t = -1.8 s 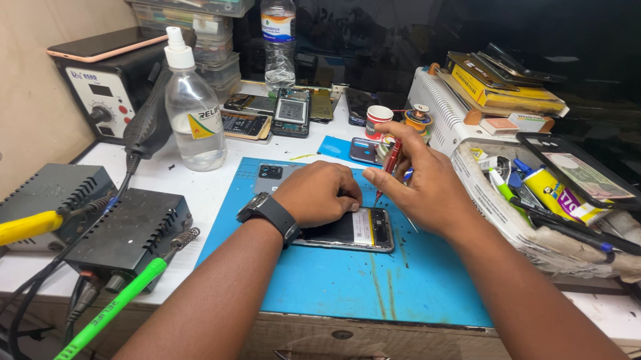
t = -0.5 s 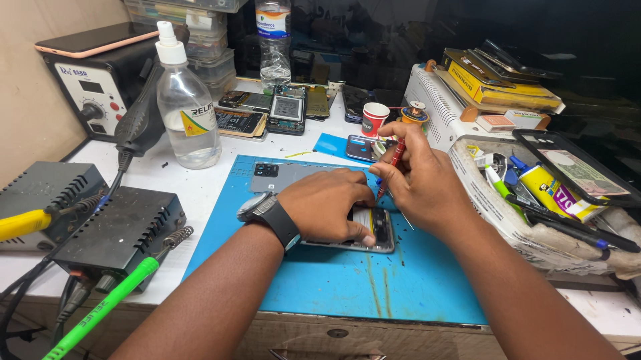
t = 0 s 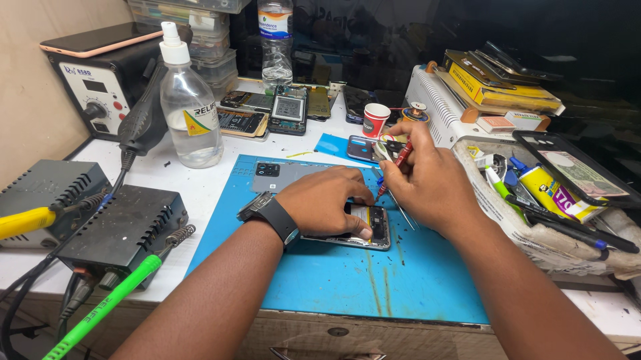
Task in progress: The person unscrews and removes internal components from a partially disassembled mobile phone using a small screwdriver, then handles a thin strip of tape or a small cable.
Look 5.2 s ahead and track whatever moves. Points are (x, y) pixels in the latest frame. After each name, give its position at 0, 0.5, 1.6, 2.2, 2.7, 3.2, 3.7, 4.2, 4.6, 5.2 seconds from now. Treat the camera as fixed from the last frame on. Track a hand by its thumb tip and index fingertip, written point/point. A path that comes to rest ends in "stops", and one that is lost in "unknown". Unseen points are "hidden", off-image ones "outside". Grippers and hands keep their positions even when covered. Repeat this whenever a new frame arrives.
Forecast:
left hand: (369, 240)/(369, 205) (371, 237)/(369, 206) (302, 115)/(296, 142) (356, 250)/(368, 206) (346, 149)/(334, 151) (348, 166)/(337, 164) (356, 191)/(354, 188) (356, 197)/(352, 194) (380, 179)/(377, 172) (371, 195)/(374, 195)
right hand: (386, 168)/(396, 134) (380, 170)/(392, 132) (386, 178)/(387, 139) (386, 172)/(396, 133) (390, 172)/(395, 138) (390, 170)/(393, 131) (396, 175)/(396, 129) (393, 170)/(406, 134) (399, 181)/(401, 133) (387, 168)/(403, 133)

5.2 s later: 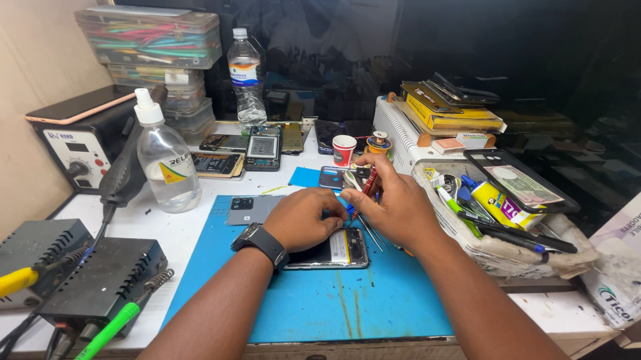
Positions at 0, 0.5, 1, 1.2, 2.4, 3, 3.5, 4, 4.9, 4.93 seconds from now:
small red screwdriver: (367, 188) (366, 187) (369, 188) (362, 194) (352, 193) (353, 198) (359, 191) (358, 194) (363, 192) (363, 193)
left hand: (339, 222)/(343, 222) (341, 229)/(348, 227) (339, 229)/(345, 228) (340, 230)/(347, 228) (341, 229)/(345, 230) (340, 231)/(347, 229) (341, 231)/(345, 229) (342, 232)/(346, 227) (323, 196)/(322, 192) (320, 193)/(319, 190)
right hand: (349, 197)/(360, 164) (355, 202)/(361, 167) (359, 197)/(357, 155) (356, 204)/(351, 166) (341, 204)/(334, 165) (360, 210)/(326, 159) (349, 196)/(353, 161) (358, 211)/(343, 149) (350, 207)/(355, 163) (351, 207)/(353, 162)

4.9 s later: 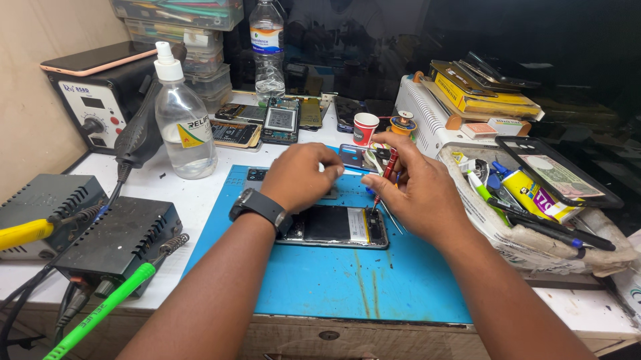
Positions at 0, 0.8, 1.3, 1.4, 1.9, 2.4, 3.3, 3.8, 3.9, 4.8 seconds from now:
left hand: (342, 170)/(340, 168) (326, 150)/(323, 156) (326, 152)/(324, 157) (326, 151)/(324, 155) (327, 153)/(324, 156) (328, 151)/(325, 156) (328, 154)/(325, 158) stops
right hand: (375, 187)/(380, 141) (380, 189)/(388, 147) (384, 193)/(373, 127) (378, 189)/(378, 127) (392, 184)/(390, 131) (386, 191)/(379, 139) (372, 186)/(370, 144) (375, 183)/(377, 144) (377, 183)/(381, 144) (382, 191)/(367, 139)

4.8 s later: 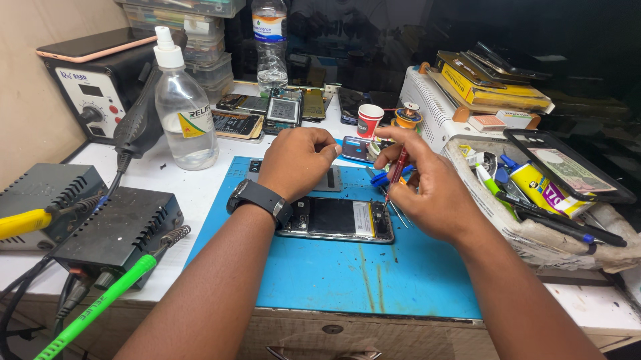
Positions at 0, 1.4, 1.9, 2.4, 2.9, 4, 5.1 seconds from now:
small red screwdriver: (397, 172) (397, 166) (393, 171) (395, 171) (396, 172) (397, 177) (410, 177)
right hand: (389, 184)/(376, 130) (379, 175)/(390, 137) (396, 181)/(382, 139) (396, 181)/(383, 129) (382, 179)/(381, 135) (405, 187)/(387, 163) (404, 186)/(410, 182)

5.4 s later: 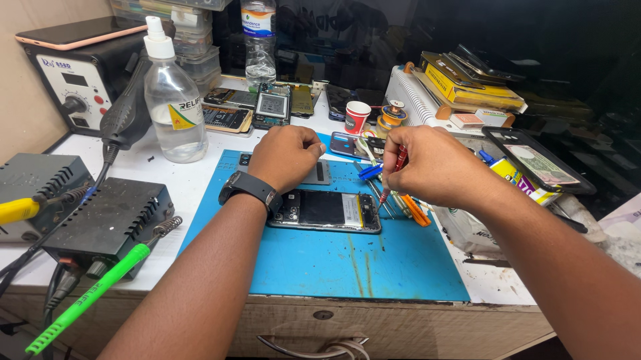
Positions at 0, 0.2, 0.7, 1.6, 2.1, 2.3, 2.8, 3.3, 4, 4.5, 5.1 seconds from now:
small red screwdriver: (395, 170) (394, 172) (392, 175) (397, 183) (392, 180) (394, 182) (384, 180) (382, 180) (393, 181) stops
right hand: (385, 182)/(395, 177) (384, 184)/(392, 178) (384, 188)/(392, 184) (393, 185)/(409, 184) (398, 179)/(365, 179) (387, 187)/(404, 181) (378, 196)/(374, 173) (383, 176)/(355, 168) (379, 182)/(398, 178) (382, 182)/(397, 172) (395, 188)/(367, 167)

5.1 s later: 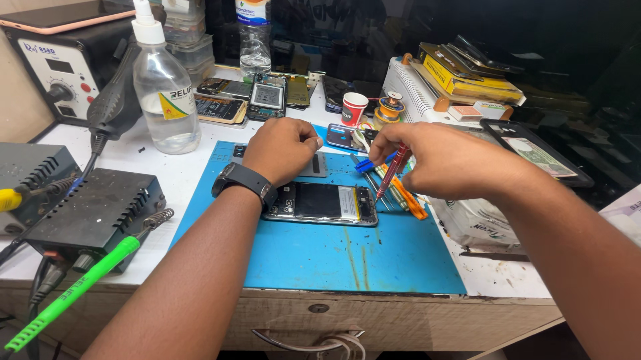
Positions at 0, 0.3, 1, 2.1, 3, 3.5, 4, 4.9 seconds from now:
small red screwdriver: (393, 172) (390, 172) (397, 174) (389, 178) (408, 179) (386, 176) (376, 182) (381, 182)
left hand: (320, 140)/(316, 142) (319, 140)/(316, 142) (320, 139)/(316, 142) (355, 189)/(360, 174) (347, 215)/(363, 194) (343, 215)/(359, 194) stops
right hand: (394, 182)/(366, 160) (379, 182)/(374, 165) (385, 189)/(397, 182) (377, 197)/(382, 180) (398, 174)/(411, 137) (375, 170)/(378, 144) (370, 191)/(370, 180) (367, 189)/(372, 182)

